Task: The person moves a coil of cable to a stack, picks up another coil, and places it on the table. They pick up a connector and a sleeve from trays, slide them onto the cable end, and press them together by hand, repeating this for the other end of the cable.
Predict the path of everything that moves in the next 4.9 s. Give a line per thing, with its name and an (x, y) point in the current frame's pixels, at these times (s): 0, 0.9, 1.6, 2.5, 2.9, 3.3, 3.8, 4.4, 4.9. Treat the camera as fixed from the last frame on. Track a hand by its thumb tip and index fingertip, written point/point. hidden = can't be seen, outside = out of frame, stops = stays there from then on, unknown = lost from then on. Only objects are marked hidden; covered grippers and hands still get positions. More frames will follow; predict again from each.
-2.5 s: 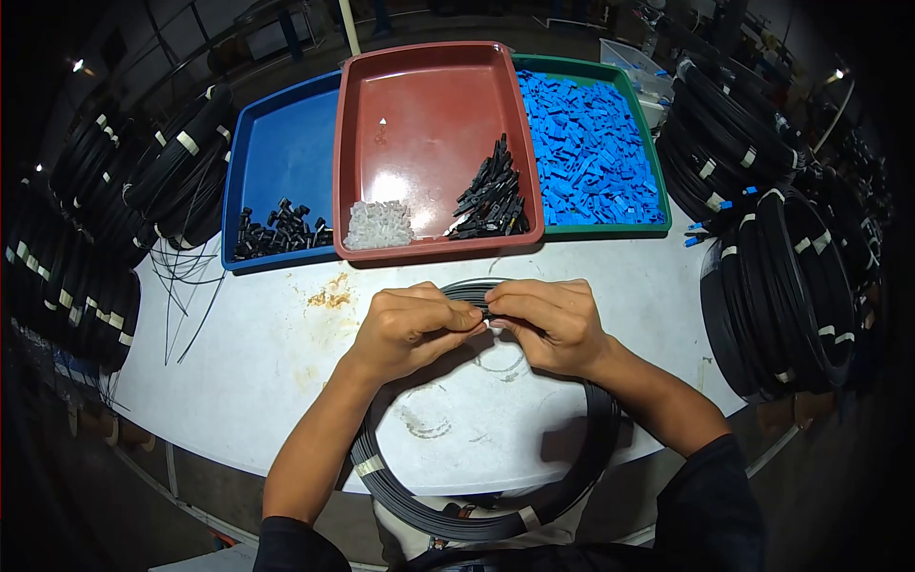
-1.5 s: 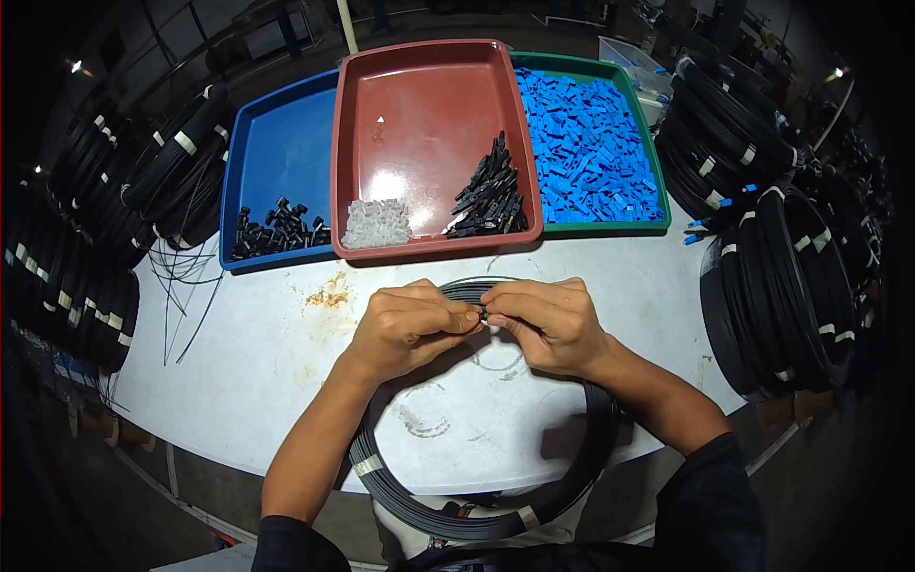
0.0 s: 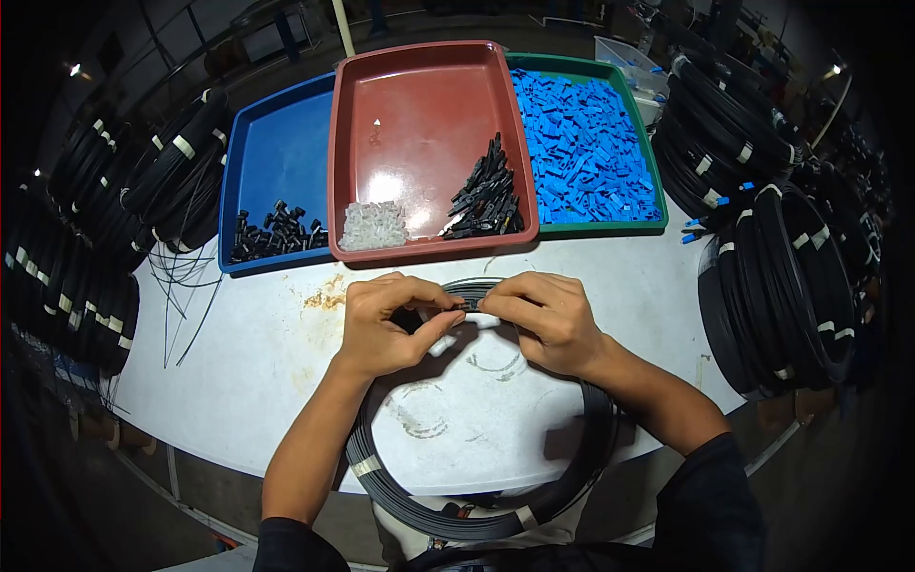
coil of black cable: (480, 409) (480, 409) (481, 409) (475, 415) (474, 415) (468, 404) (462, 391) stops
black connector body: (469, 307) (460, 313) (461, 308) (461, 315) (459, 323) (460, 325) stops
left hand: (457, 309)/(450, 302) (456, 317)/(437, 328) (452, 314)/(428, 326) (346, 236)/(357, 223) (355, 233)/(364, 219) (398, 232)/(404, 220) (368, 222)/(374, 215) (381, 216)/(396, 209) (381, 221)/(399, 213)
right hand: (510, 317)/(486, 305) (504, 321)/(467, 314) (500, 317)/(485, 302) (495, 327)/(475, 309) (495, 337)/(476, 323) (495, 336)/(475, 324) (501, 335)/(476, 323) (501, 341)/(476, 325) (501, 344)/(478, 327)

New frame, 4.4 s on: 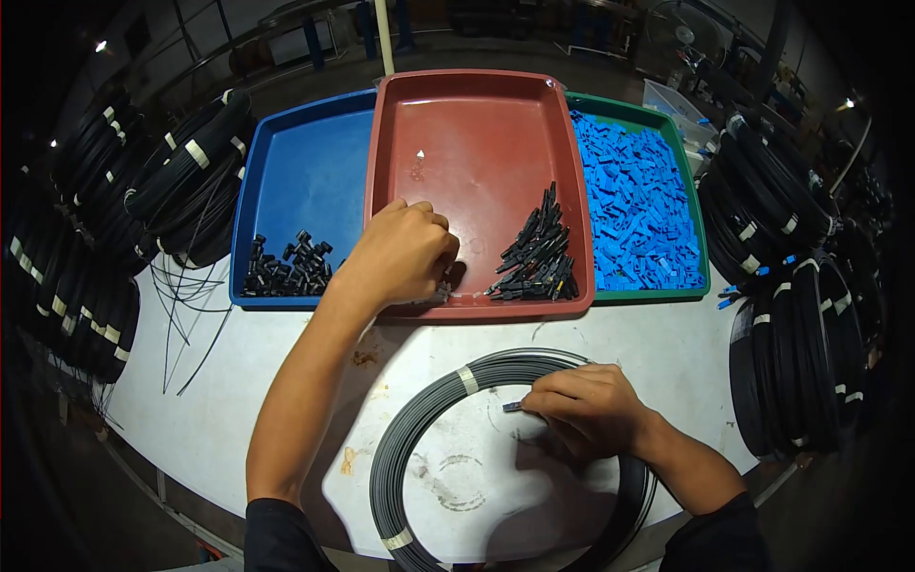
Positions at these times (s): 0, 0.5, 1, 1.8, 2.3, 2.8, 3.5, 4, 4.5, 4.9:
coil of black cable: (508, 468) (507, 467) (507, 468) (506, 468) (516, 490) (524, 499) stops
black connector body: (513, 406) (512, 407) (512, 408) (513, 409) (515, 408) (532, 382) (531, 390) stops
small clear plastic cap: hidden hidden hidden hidden (453, 285) (505, 372) (516, 388) (515, 393) (513, 407) (511, 417)
left hand: (425, 268)/(442, 261) (423, 272)/(442, 264) (416, 259)/(422, 258) (424, 264)/(425, 257) (460, 286)/(451, 279) (500, 377)/(494, 327) (511, 393)/(512, 352) (513, 399)/(510, 364) (516, 409)/(516, 374) (523, 429)/(516, 380)
right hand: (551, 419)/(531, 407) (550, 422)/(532, 408) (552, 422)/(530, 408) (547, 427)/(532, 409) (549, 416)/(533, 409) (559, 389)/(560, 383) (556, 394)/(549, 387) (564, 399)/(548, 392) (556, 399)/(548, 392) (547, 395)/(551, 381)

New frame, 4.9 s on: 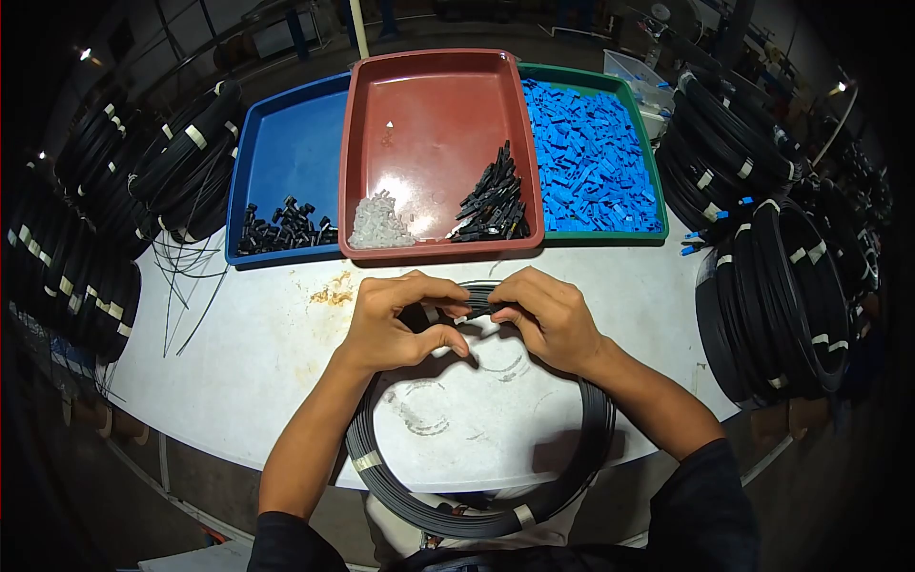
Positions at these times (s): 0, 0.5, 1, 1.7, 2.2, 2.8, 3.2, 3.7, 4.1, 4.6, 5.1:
black connector body: (480, 307) (478, 335) stops
left hand: (473, 342)/(462, 295) (470, 371)/(471, 330) (469, 370)/(465, 334) (469, 361)/(465, 333) (469, 366)/(465, 335) (474, 371)/(467, 335) (471, 367)/(467, 332) (472, 370)/(466, 332) (470, 364)/(468, 333) stops
right hand: (495, 314)/(496, 298) (496, 337)/(496, 324) (498, 338)/(498, 330) (496, 334)/(496, 324) (496, 338)/(498, 329) (493, 341)/(499, 332) (494, 339)/(500, 329) stops

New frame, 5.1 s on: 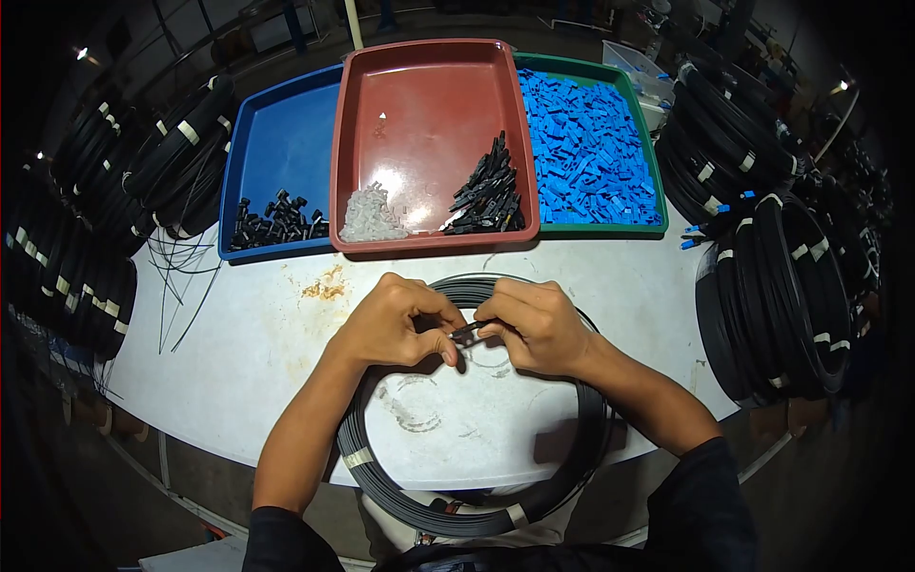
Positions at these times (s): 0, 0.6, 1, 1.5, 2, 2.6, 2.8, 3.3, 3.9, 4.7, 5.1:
coil of black cable: (472, 405) (479, 406) (492, 409) (493, 400) (501, 382) (505, 379) (505, 379) (505, 377) (486, 399) (468, 412) (468, 410)
black connector body: (465, 330) (465, 326) (456, 332) (458, 333) (459, 332) (456, 333) (455, 333) (456, 332) (460, 335) (459, 309) (459, 305)
blue connector sleeve: hidden hidden hidden hidden hidden hidden hidden hidden (533, 184) (414, 260) (432, 297)
left hand: (455, 358)/(453, 328) (460, 355)/(456, 314) (432, 308)/(438, 262) (563, 224)/(567, 210) (583, 201)/(592, 196) (591, 216)/(601, 210) (590, 211)/(600, 206) (615, 181)/(628, 170) (526, 185)/(523, 166) (413, 274)/(410, 260) (443, 310)/(448, 291)
right hand: (486, 329)/(487, 320) (480, 332)/(483, 318) (472, 339)/(476, 325) (472, 344)/(479, 326) (474, 339)/(475, 323) (474, 340)/(474, 324) (475, 339)/(473, 323) (475, 341)/(470, 321) (476, 347)/(482, 329) (480, 324)/(478, 310) (480, 324)/(479, 307)

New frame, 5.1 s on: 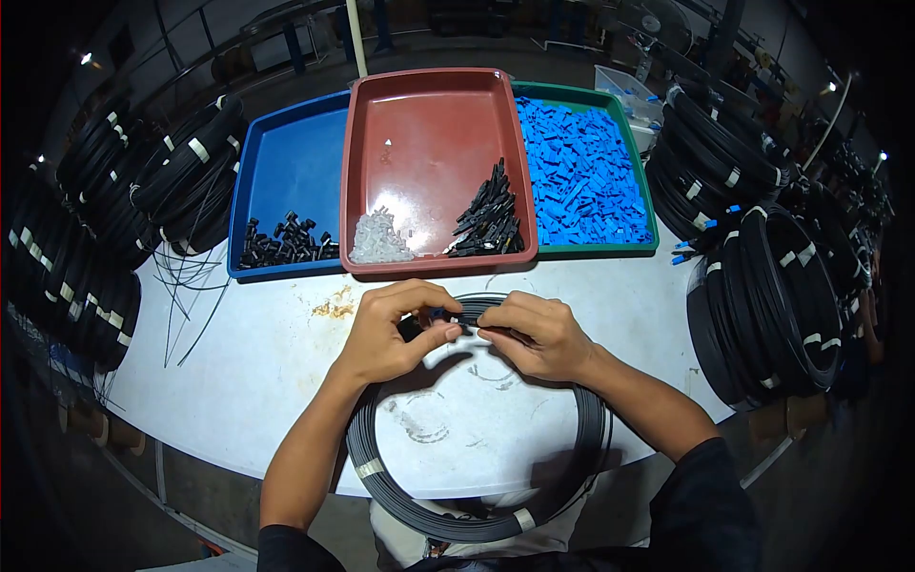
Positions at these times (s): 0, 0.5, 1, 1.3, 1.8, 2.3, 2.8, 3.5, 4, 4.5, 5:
left hand: (451, 327)/(455, 309) (449, 332)/(456, 321) (453, 329)/(457, 318) (454, 332)/(456, 319) (451, 327)/(456, 317) (455, 328)/(457, 315) (439, 312)/(455, 293) (451, 320)/(453, 300) (452, 326)/(447, 281) (454, 331)/(449, 293) (459, 334)/(455, 315)
right hand: (486, 338)/(485, 323) (482, 350)/(477, 335) (481, 350)/(479, 337) (480, 352)/(480, 340) (479, 351)/(481, 336) (476, 348)/(477, 335) (488, 330)/(489, 315) (498, 313)/(498, 304) (492, 321)/(488, 309) (494, 321)/(499, 307) (492, 327)/(496, 315)

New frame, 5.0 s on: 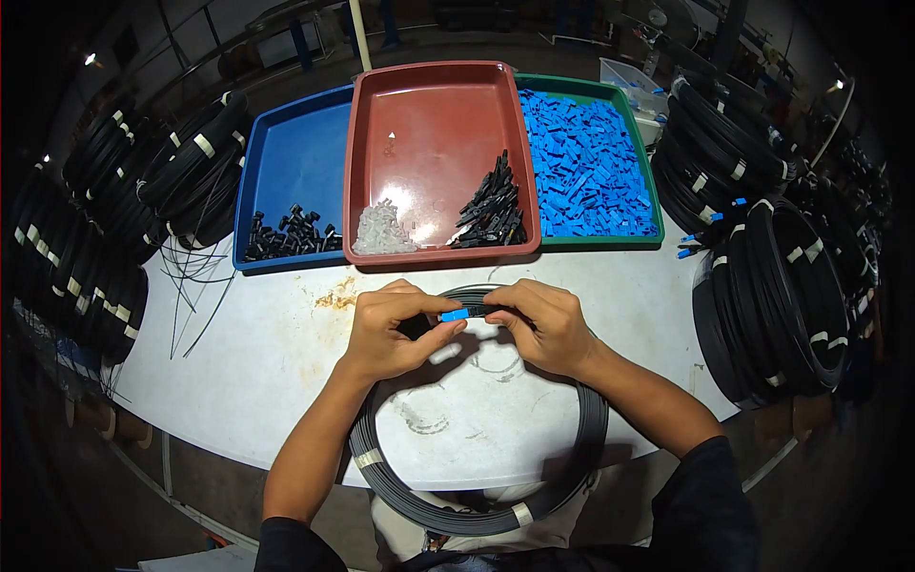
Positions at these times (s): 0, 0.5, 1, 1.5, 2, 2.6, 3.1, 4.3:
coil of black cable: (478, 410) (480, 410) (495, 411) (506, 405) (505, 393) (505, 388) (499, 392) (471, 410)
black connector body: (479, 310) (477, 328) (471, 324) (461, 346) (461, 343) (463, 342) (462, 341) (473, 300)
blue connector sleeve: (453, 316) (453, 336) (447, 331) (514, 245) hidden hidden hidden hidden
blue connector sleeve: hidden hidden hidden hidden hidden hidden (534, 190) (435, 303)
left hand: (459, 325)/(454, 305) (457, 344)/(451, 332) (454, 338)/(447, 328) (518, 256)/(509, 243) (558, 146)/(585, 135) (541, 181)/(548, 178) (534, 204)/(527, 185) (435, 312)/(436, 292)
right hand: (492, 318)/(495, 305) (499, 325)/(499, 318) (487, 329)/(492, 316) (479, 354)/(495, 340) (480, 351)/(492, 336) (480, 352)/(493, 335) (483, 351)/(490, 333) (496, 311)/(501, 296)

